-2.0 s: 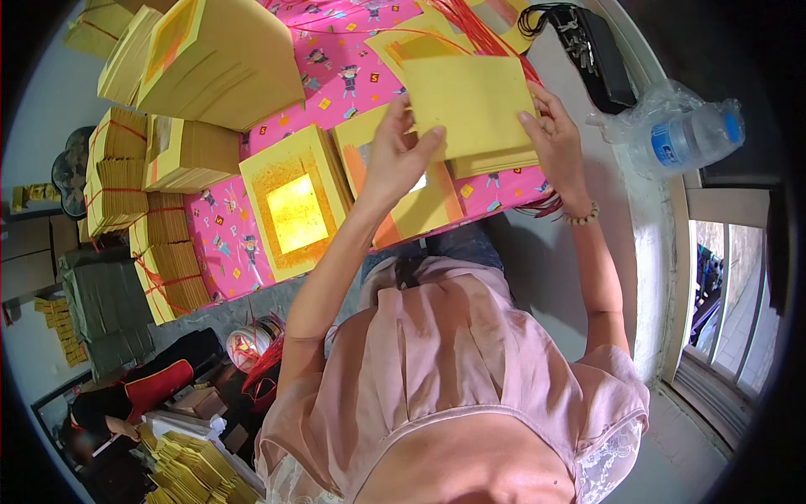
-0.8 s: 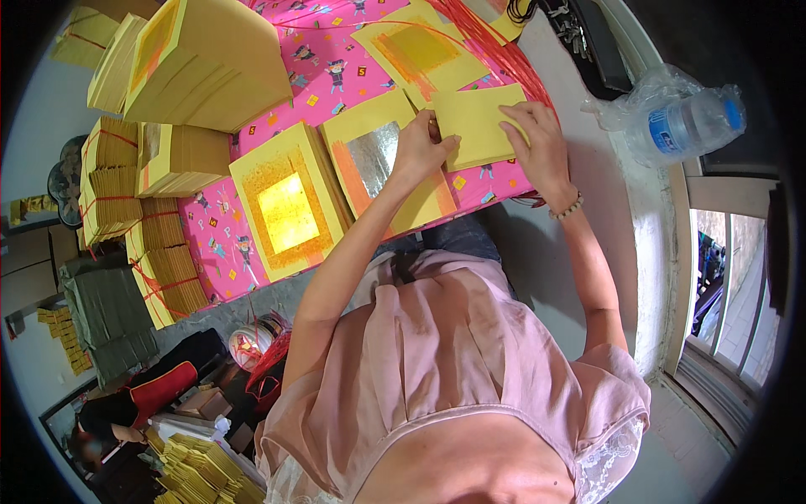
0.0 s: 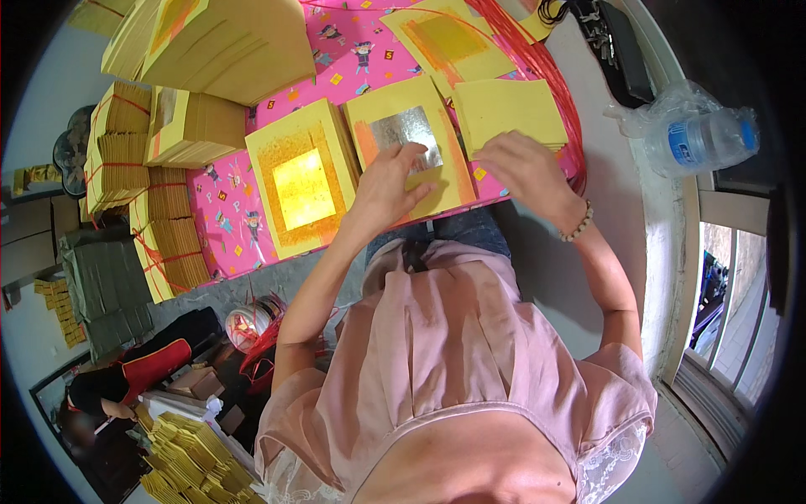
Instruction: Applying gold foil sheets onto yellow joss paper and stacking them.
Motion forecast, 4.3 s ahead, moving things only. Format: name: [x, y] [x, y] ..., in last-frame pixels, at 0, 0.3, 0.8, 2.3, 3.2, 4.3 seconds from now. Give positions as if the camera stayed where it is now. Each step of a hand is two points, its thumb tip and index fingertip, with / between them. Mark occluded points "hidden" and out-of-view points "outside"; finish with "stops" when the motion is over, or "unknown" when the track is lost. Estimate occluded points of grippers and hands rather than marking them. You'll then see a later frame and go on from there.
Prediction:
wad of silver-foil yellow joss paper: [408, 140] [401, 145] [399, 148] [390, 143] [372, 105] [378, 103]
left hand: [430, 188]/[420, 151] [425, 222]/[422, 173] [424, 216]/[417, 174] [407, 193]/[417, 156] [424, 168]/[417, 120] [430, 168]/[412, 114]
right hand: [492, 166]/[488, 152] [466, 203]/[457, 189] [468, 196]/[471, 192] [449, 193]/[435, 159] [416, 108]/[409, 81] [391, 104]/[385, 88]

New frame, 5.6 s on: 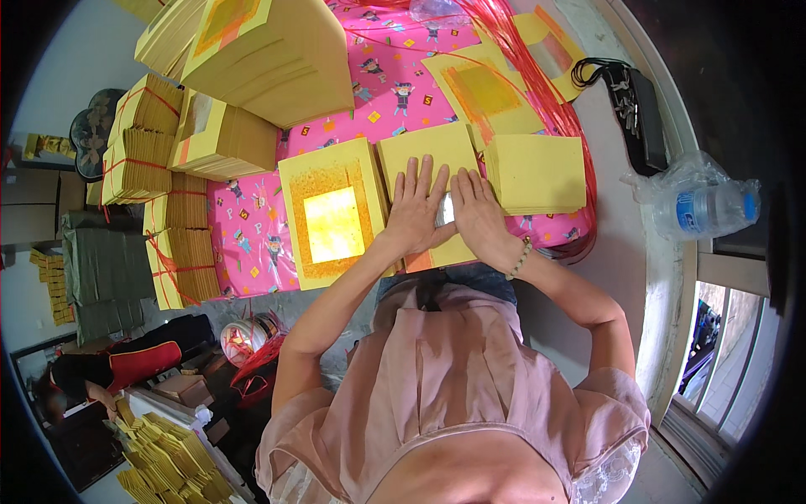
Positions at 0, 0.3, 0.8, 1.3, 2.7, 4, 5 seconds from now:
wad of silver-foil yellow joss paper: [428, 155] [428, 156] [428, 159] [429, 158] [427, 153] [533, 166] [532, 172]
left hand: [456, 225]/[443, 167] [454, 226]/[442, 168] [439, 240]/[419, 192] [439, 231]/[413, 192] [413, 179]/[398, 147] [501, 181]/[493, 173] [495, 180]/[475, 158]
right hand: [460, 209]/[457, 178] [457, 215]/[453, 184] [455, 212]/[444, 182] [453, 216]/[433, 187] [451, 178]/[447, 160] [568, 176]/[577, 156] [568, 177]/[578, 159]

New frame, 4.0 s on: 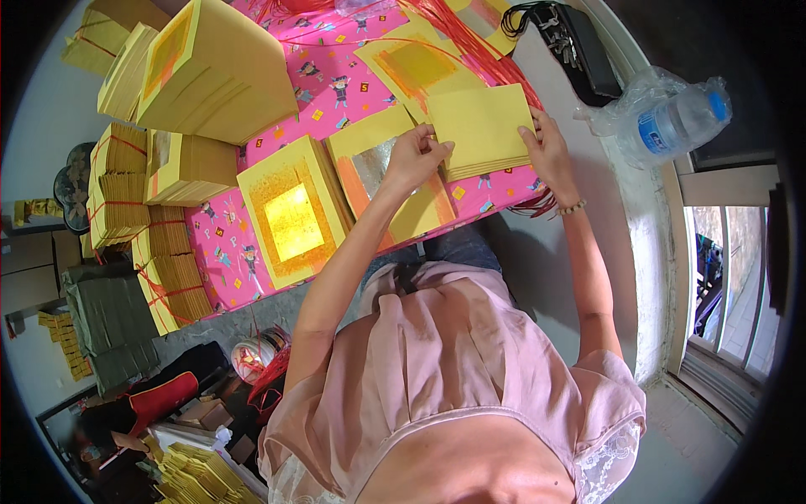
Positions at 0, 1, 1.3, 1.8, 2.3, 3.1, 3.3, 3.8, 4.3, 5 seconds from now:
wad of silver-foil yellow joss paper: [380, 168] [380, 168] [380, 168] [385, 179] [384, 176] [380, 177] [380, 178] [381, 177] [380, 178] [364, 166]
left hand: [452, 146]/[444, 142] [445, 147]/[422, 131] [418, 187]/[410, 168] [426, 240]/[426, 206] [419, 233]/[419, 203] [420, 227]/[414, 215] [419, 226]/[413, 215] [419, 226]/[413, 215] [405, 227]/[402, 192] [388, 186]/[386, 175]
right hand: [523, 128]/[528, 106] [522, 128]/[529, 108] [533, 118]/[536, 104] [452, 219]/[438, 199] [452, 215]/[446, 207] [443, 204]/[448, 200] [449, 209]/[450, 201] [448, 209]/[449, 202] [450, 204]/[450, 198] [415, 176]/[418, 165]

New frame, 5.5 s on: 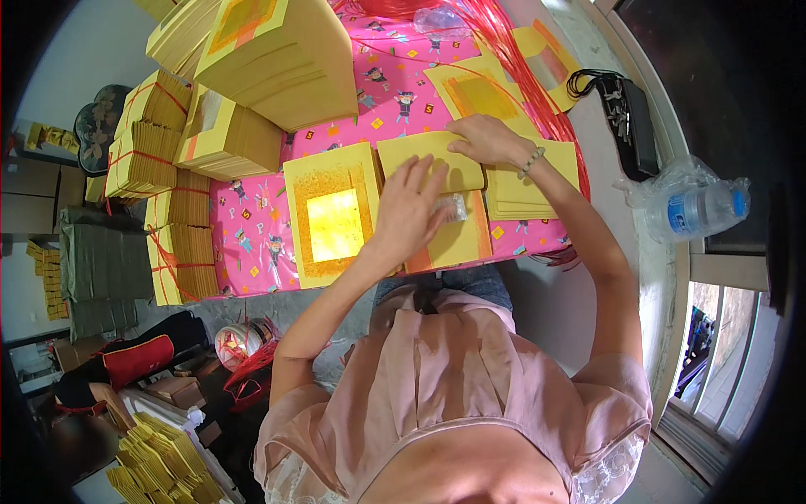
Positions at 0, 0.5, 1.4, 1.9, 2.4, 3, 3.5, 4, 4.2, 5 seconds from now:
wad of silver-foil yellow joss paper: [431, 161] [432, 168] [432, 169] [431, 169] [430, 164] [425, 163] [428, 165] [427, 165] [424, 163] [434, 130]
left hand: [447, 208]/[444, 165] [450, 221]/[444, 170] [452, 227]/[448, 174] [460, 239]/[453, 179] [454, 245]/[448, 183] [446, 246]/[437, 177] [436, 245]/[411, 196] [439, 246]/[409, 195] [426, 234]/[408, 193] [400, 141]/[370, 111]
right hand: [451, 148]/[452, 135] [430, 145]/[427, 128] [422, 155]/[416, 141] [423, 158]/[418, 143] [456, 215]/[454, 183] [442, 227]/[450, 186] [438, 228]/[435, 190] [435, 226]/[451, 183] [444, 204]/[446, 173] [459, 182]/[461, 153]

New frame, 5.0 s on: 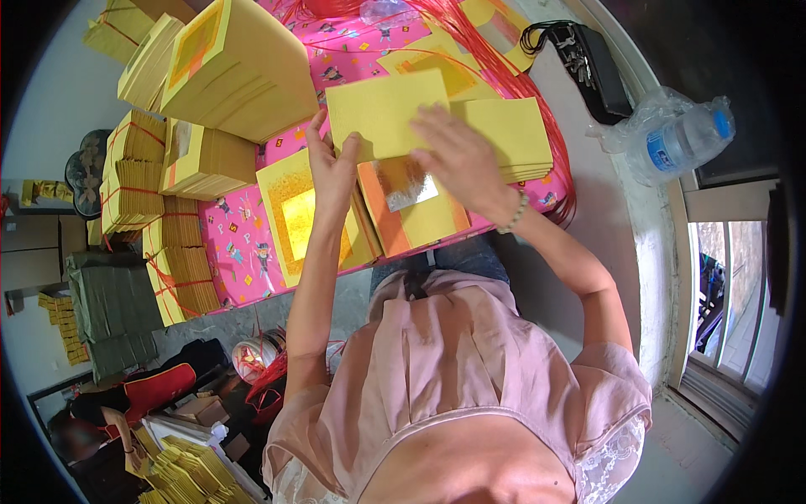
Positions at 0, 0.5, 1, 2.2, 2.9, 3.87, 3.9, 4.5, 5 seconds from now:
wad of silver-foil yellow joss paper: [388, 115] [496, 126] [493, 142] [493, 144] [498, 137] [489, 138] stops
left hand: [354, 132]/[323, 110] [463, 132]/[458, 120] [466, 149]/[444, 139] [468, 155]/[444, 147] [457, 146]/[433, 134] [431, 245]/[424, 213] [431, 244]/[423, 213] [426, 229]/[421, 224] [426, 227]/[422, 222]
right hand: [417, 159]/[414, 130] [535, 127]/[540, 105] [530, 140]/[531, 124] [496, 181]/[505, 144] [530, 146]/[546, 122] [460, 226]/[461, 219] [460, 225]/[461, 217] [455, 215]/[459, 210] [455, 212]/[459, 208]

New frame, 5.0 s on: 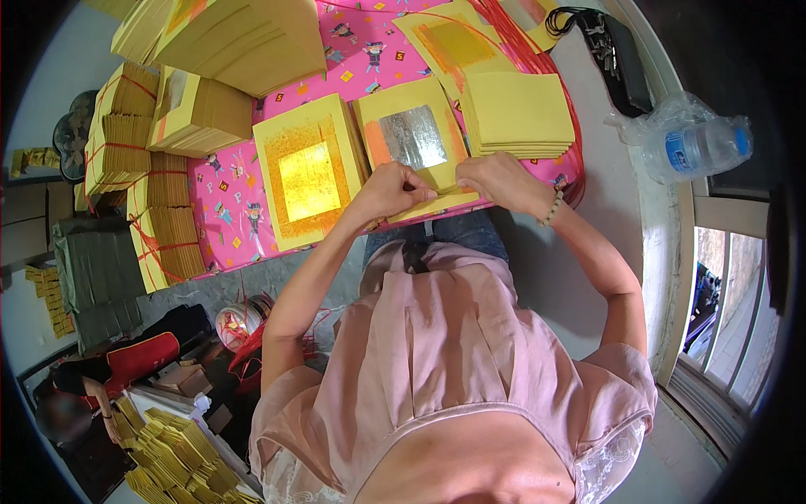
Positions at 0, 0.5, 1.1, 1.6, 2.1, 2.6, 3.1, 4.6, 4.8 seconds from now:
wad of silver-foil yellow joss paper: [414, 139] [413, 139] [413, 133] [412, 116] [414, 121] [417, 123] [413, 121] [405, 114] [406, 115]
left hand: [431, 197]/[427, 191] [419, 199]/[421, 176] [414, 163]/[414, 155] [407, 136]/[402, 92] [431, 175]/[422, 119] unknown
right hand: [464, 184]/[468, 180] [468, 188]/[468, 178] [445, 169]/[439, 153] [429, 116]/[417, 92] [415, 105]/[412, 85] [400, 110]/[397, 93] [404, 110]/[396, 93] [426, 171]/[425, 131] [419, 175]/[417, 135]

